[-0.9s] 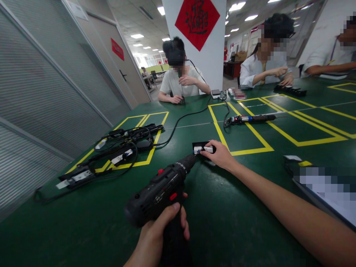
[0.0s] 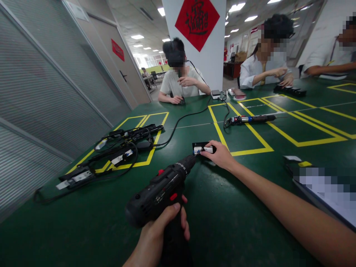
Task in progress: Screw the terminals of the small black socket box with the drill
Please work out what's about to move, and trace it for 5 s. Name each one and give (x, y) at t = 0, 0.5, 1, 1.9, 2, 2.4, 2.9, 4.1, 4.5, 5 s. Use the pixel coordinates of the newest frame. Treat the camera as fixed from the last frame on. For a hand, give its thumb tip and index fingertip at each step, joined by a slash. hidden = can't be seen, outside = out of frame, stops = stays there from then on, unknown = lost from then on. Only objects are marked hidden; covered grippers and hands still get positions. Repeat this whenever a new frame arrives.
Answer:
left hand: (165, 200)/(173, 201) (166, 199)/(174, 199) (168, 200)/(174, 202) (169, 199)/(175, 201) (169, 199)/(175, 201) (169, 199)/(175, 200) (168, 200)/(175, 200) (168, 198)/(175, 199) (169, 198)/(175, 198) (169, 200)/(174, 192)

